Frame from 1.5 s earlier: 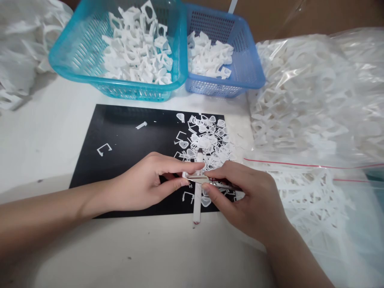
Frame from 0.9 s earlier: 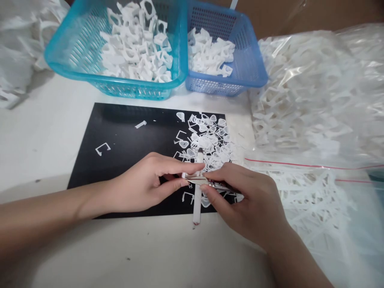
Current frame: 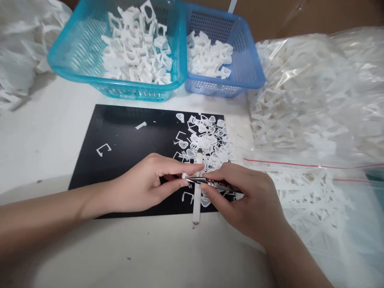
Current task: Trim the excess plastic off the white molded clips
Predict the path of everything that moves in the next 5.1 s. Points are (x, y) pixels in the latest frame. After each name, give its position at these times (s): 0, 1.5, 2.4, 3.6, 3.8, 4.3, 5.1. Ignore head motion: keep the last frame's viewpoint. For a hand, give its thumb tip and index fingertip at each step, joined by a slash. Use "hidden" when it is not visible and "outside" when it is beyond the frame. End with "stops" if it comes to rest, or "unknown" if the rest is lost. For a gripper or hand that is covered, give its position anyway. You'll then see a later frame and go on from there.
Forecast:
metal thread snips with red handles: (213, 183) (212, 183) (212, 182) (213, 180) (211, 181) (212, 181) (244, 169)
white molded plastic clip: (185, 176) (184, 175) (184, 174) (185, 173) (185, 173) (184, 173) (193, 173)
left hand: (185, 181)/(207, 168) (182, 179)/(202, 165) (182, 179)/(203, 164) (182, 178)/(203, 162) (183, 178)/(204, 163) (183, 177)/(203, 162) (187, 186)/(215, 160)
right hand: (206, 181)/(205, 182) (205, 181)/(204, 181) (205, 181)/(204, 180) (207, 179)/(208, 179) (206, 181)/(205, 180) (203, 180)/(204, 180) (199, 176)/(235, 184)

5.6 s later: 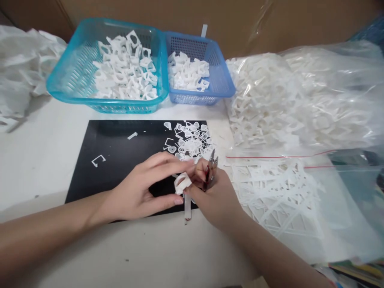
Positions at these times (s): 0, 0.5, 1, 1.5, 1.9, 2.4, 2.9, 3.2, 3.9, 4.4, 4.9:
metal thread snips with red handles: (211, 170) (225, 168) (214, 181) (230, 169) (225, 171) (228, 162) (235, 162) (229, 173) (231, 194) (224, 195) (220, 189)
white molded plastic clip: (182, 183) (178, 173) (176, 185) (176, 176) (175, 181) (182, 184) (177, 179) (179, 176) (184, 179) stops
left hand: (180, 198)/(197, 164) (175, 185)/(176, 171) (179, 196)/(179, 184) (175, 192)/(173, 177) (177, 194)/(175, 176) (176, 182)/(174, 182) (177, 177)/(167, 176) (177, 175)/(168, 177) (180, 185)/(189, 174) (183, 185)/(190, 177) (183, 185)/(192, 177)
right hand: (186, 184)/(206, 183) (193, 171)/(215, 179) (189, 183)/(211, 188) (191, 178)/(217, 182) (185, 178)/(215, 182) (187, 179)/(217, 176) (197, 161)/(221, 174) (186, 175)/(216, 181) (189, 176)/(219, 193) (189, 176)/(214, 197) (190, 177)/(214, 190)

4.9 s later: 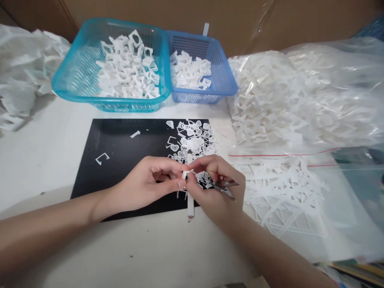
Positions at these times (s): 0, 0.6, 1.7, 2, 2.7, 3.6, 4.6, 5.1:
metal thread snips with red handles: (224, 186) (221, 210) (242, 168) (231, 163) (232, 160) (236, 155) (205, 182) (202, 182)
left hand: (187, 183)/(195, 175) (186, 183)/(196, 174) (187, 178)/(193, 170) (186, 177)/(189, 170) (179, 168)/(184, 162) (184, 185)/(199, 164) (181, 183)/(193, 159) (181, 181)/(193, 158)
right hand: (193, 175)/(217, 187) (193, 175)/(212, 200) (212, 159)/(233, 174) (193, 171)/(224, 174) (193, 175)/(222, 173) (219, 152)/(220, 170) (199, 182)/(208, 190) (198, 180)/(205, 188)

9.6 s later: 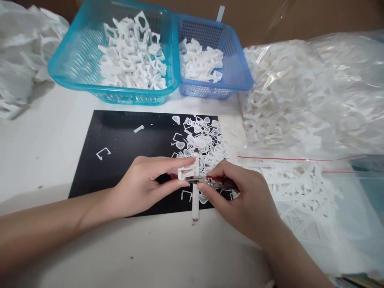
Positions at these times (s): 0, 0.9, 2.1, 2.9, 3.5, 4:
metal thread snips with red handles: (211, 182) (209, 182) (210, 182) (210, 183) (250, 164) (216, 185)
white molded plastic clip: (187, 172) (187, 175) (187, 173) (187, 174) (186, 173) (183, 184)
left hand: (184, 180)/(198, 161) (186, 181)/(199, 164) (185, 182)/(197, 162) (184, 182)/(195, 162) (188, 184)/(197, 162) (193, 202)/(196, 183)
right hand: (202, 182)/(213, 187) (199, 182)/(214, 190) (199, 184)/(212, 190) (199, 184)/(212, 190) (213, 171)/(233, 180) (190, 190)/(187, 194)

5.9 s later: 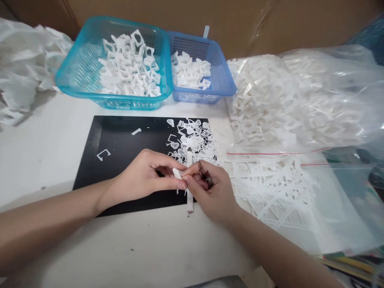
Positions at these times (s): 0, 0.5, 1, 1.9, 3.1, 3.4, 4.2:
metal thread snips with red handles: (205, 174) (233, 158) (219, 156) (217, 160) (215, 155) (213, 172) (202, 173)
white molded plastic clip: (178, 174) (183, 172) (183, 161) (190, 179) (188, 182) (182, 171) (181, 168)
left hand: (185, 185)/(189, 176) (182, 186)/(193, 165) (171, 156)/(179, 141) (188, 182)/(204, 163) (186, 184)/(205, 166) (184, 176)/(195, 156) (182, 176)/(192, 156)
right hand: (184, 176)/(187, 184) (209, 153)/(214, 169) (191, 163)/(200, 169) (194, 165)/(196, 172) (199, 164)/(202, 152) (206, 168)/(205, 166) (193, 171)/(200, 173)

